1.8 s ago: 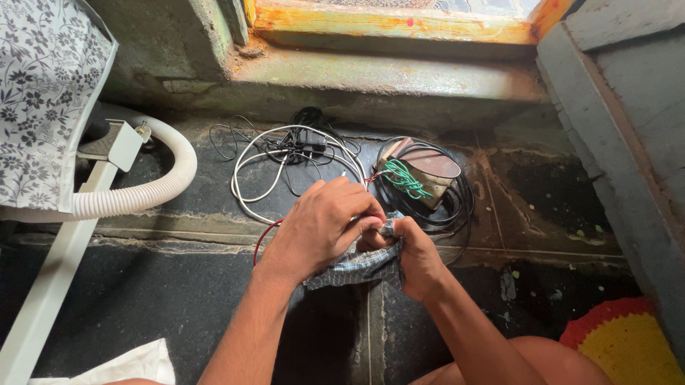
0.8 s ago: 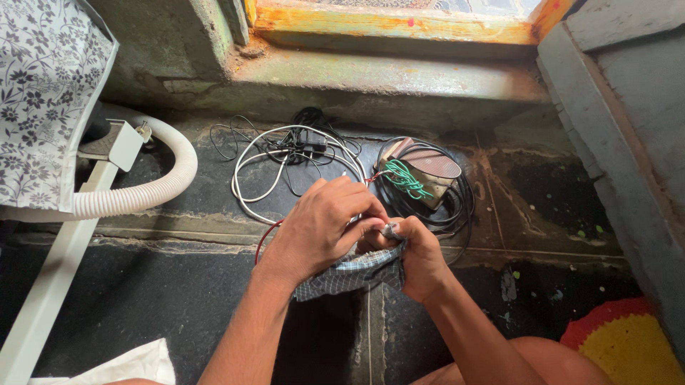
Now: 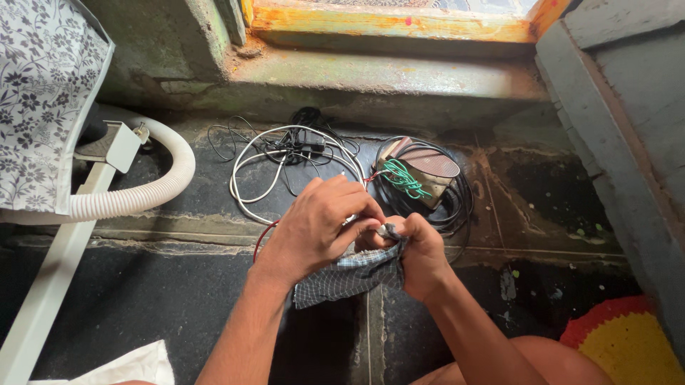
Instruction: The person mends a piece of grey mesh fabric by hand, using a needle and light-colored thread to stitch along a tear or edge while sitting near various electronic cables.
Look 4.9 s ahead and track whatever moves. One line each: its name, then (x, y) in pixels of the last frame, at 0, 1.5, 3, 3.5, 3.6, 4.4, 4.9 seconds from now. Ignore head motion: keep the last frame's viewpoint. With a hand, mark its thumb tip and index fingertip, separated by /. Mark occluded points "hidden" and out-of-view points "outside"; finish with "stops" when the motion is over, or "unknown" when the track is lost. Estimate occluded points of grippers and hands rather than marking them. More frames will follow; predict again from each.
right hand: (401, 224)/(388, 244) (389, 229)/(393, 247) (396, 224)/(368, 238) (383, 229)/(376, 245) (380, 230)/(381, 245) (384, 229)/(379, 248) (388, 231)/(381, 247)

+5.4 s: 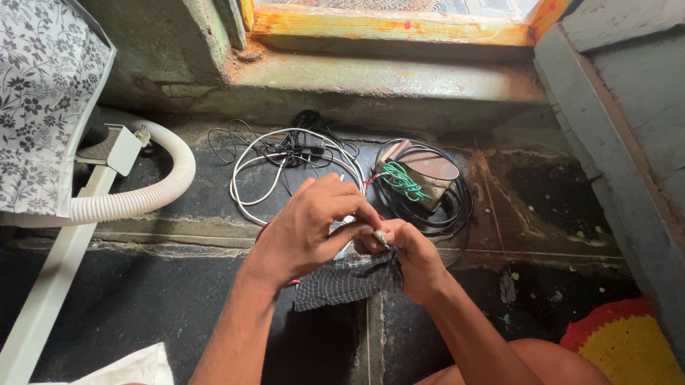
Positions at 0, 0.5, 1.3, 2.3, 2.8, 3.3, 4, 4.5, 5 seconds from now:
right hand: (386, 232)/(387, 249) (382, 231)/(387, 248) (379, 230)/(367, 244) (381, 232)/(367, 244) (391, 234)/(373, 247) (384, 232)/(385, 247) stops

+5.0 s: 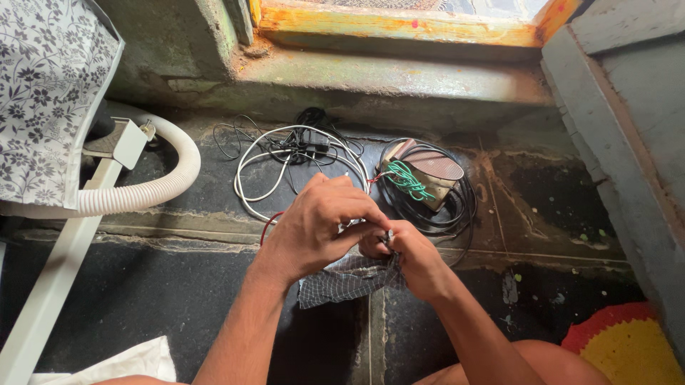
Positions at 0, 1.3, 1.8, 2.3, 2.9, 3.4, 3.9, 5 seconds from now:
grey checked cloth: (353, 279) (361, 273) (363, 265) (354, 274) (353, 272) (368, 261) (386, 250) (363, 271)
red cable with white plugs: (263, 232) (255, 234) stops
left hand: (381, 232)/(382, 230) (368, 221)/(370, 218) (373, 224)/(372, 220) (365, 216)/(362, 215) (363, 218)/(357, 213) (376, 225)/(369, 221) (375, 226)/(367, 223) (368, 217)/(364, 216)
right hand: (389, 240)/(390, 248) (409, 213)/(377, 231) (395, 217)/(400, 225) (370, 224)/(357, 232) (370, 218)/(362, 235) (411, 193)/(396, 223) (416, 197)/(413, 205) (381, 213)/(374, 215)

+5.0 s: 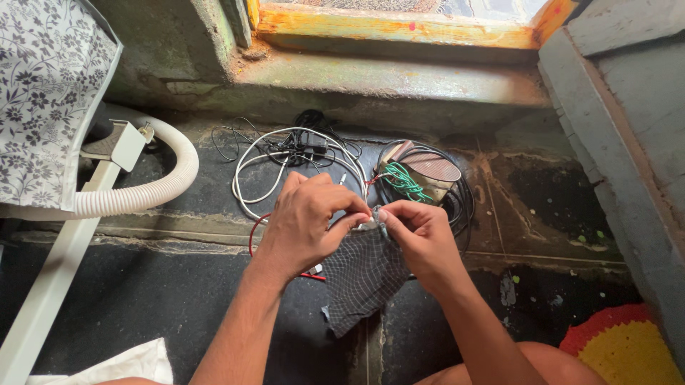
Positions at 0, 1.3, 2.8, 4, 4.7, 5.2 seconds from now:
grey checked cloth: (362, 273) (359, 274) (367, 270) (363, 281) (371, 295) (372, 297)
red cable with white plugs: (252, 237) (248, 241) (248, 244) (251, 254) stops
right hand: (380, 214)/(373, 216) (378, 215)/(367, 219) (422, 199)/(401, 202) (376, 225)/(359, 228) (377, 229)/(373, 246) (382, 231)/(369, 247)

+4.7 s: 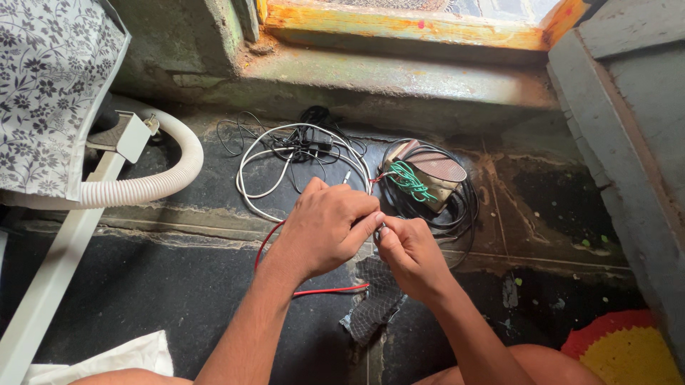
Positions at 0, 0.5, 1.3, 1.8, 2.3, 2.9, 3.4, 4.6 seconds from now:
grey checked cloth: (375, 294) (376, 296) (375, 272) (373, 260) (366, 264) (387, 251) (374, 275) (374, 281)
left hand: (378, 218)/(367, 222) (378, 218)/(369, 222) (366, 215)/(359, 220) (369, 213)/(361, 219) (369, 208)/(355, 217) (370, 207)/(355, 216) (364, 221)/(357, 224) (369, 211)/(361, 216)
right hand: (382, 228)/(378, 245) (387, 230)/(374, 246) (381, 221)/(379, 212) (403, 208)/(380, 212) (371, 234)/(379, 228) (409, 209)/(408, 201) (380, 233)/(367, 228) (378, 221)/(367, 226)

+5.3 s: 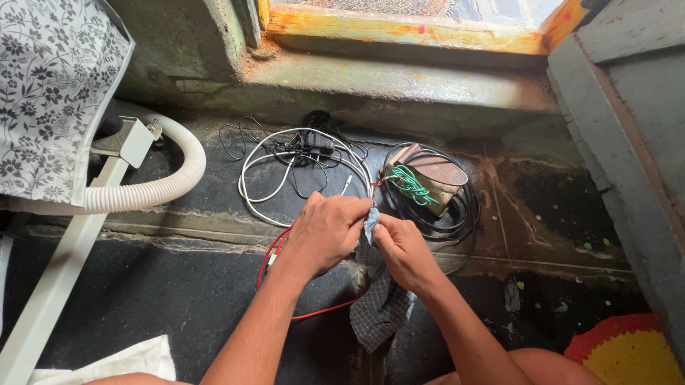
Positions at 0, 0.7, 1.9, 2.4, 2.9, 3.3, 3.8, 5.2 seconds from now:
right hand: (374, 223)/(365, 230) (381, 229)/(365, 230) (379, 226)/(362, 234) (378, 227)/(365, 236) (382, 226)/(366, 236) (384, 231)/(360, 233) (383, 232)/(359, 231) (373, 230)/(374, 244)

